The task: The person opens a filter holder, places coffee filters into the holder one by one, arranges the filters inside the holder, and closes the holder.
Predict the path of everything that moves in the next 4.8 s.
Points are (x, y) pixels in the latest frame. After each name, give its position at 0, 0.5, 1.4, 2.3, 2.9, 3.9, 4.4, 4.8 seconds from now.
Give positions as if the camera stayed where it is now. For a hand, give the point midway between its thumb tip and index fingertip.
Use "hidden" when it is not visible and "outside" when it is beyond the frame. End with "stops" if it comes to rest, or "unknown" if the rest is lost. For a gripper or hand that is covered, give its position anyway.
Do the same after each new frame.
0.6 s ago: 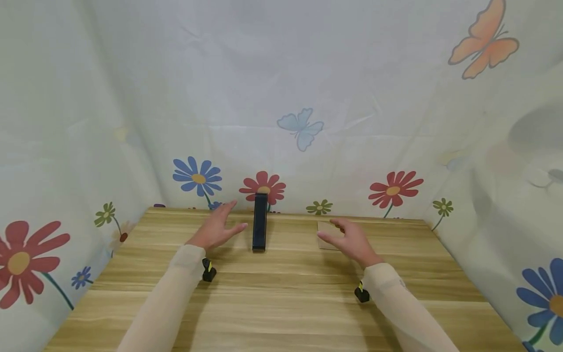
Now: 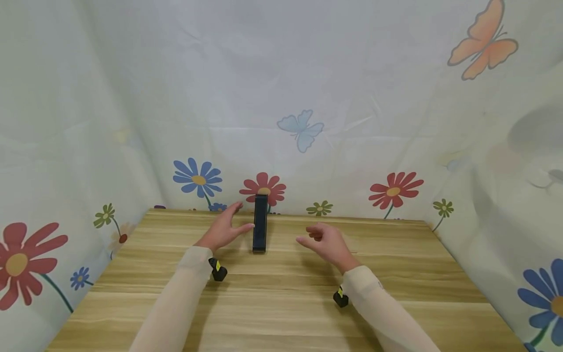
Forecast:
left hand: (253, 212) (258, 210) (263, 200) (267, 197) (271, 201) stops
right hand: (305, 232) (293, 236) (278, 233) (268, 230) (265, 230) stops

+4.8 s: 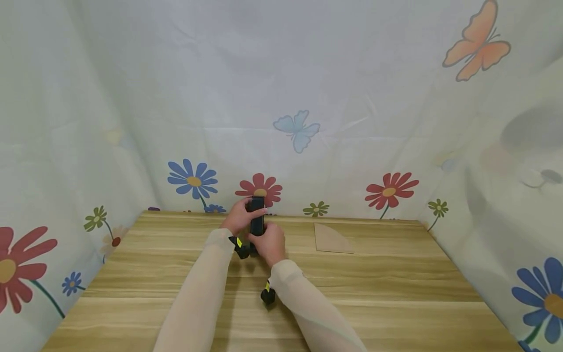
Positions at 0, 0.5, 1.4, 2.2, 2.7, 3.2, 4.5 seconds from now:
black filter holder with translucent hinged lid: (257, 224) (261, 226) (269, 235) (276, 246) (275, 251) (276, 258) (276, 262)
left hand: (267, 204) (268, 207) (271, 223) (276, 248) (275, 253) (277, 260) (279, 264)
right hand: (258, 229) (263, 234) (277, 238) (287, 253) (285, 256) (285, 264) (284, 266)

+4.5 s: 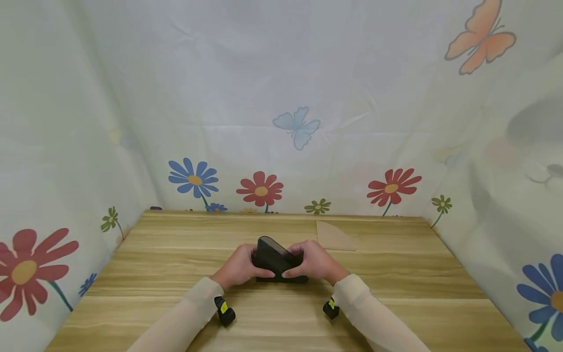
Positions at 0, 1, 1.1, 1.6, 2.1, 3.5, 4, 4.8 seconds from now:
right hand: (286, 264) (267, 240) (264, 241) (259, 249) (259, 249) (298, 232) (317, 232) (331, 238)

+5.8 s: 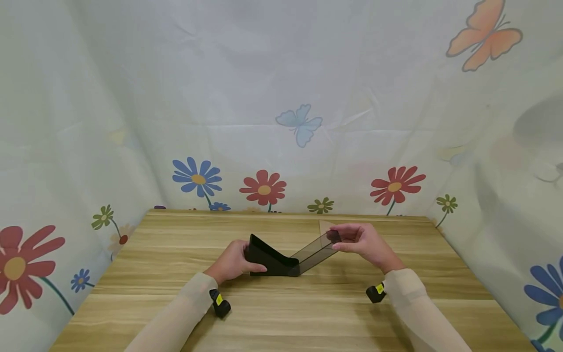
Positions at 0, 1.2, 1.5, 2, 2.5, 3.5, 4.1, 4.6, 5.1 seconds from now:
right hand: (335, 236) (337, 226) (336, 226) (335, 231) (335, 228) stops

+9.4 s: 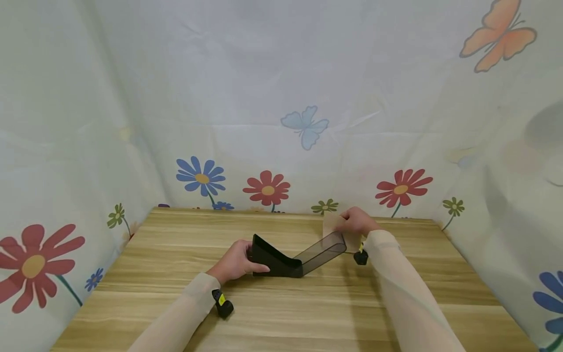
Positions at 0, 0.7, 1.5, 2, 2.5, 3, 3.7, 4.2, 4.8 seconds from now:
brown paper coffee filter: (338, 231) (339, 230) (340, 228) (340, 224) (336, 222) (329, 222) (317, 219) (302, 226) (293, 238)
right hand: (342, 227) (345, 226) (348, 221) (349, 216) (347, 216) (340, 218) (327, 215) (310, 222) (300, 232)

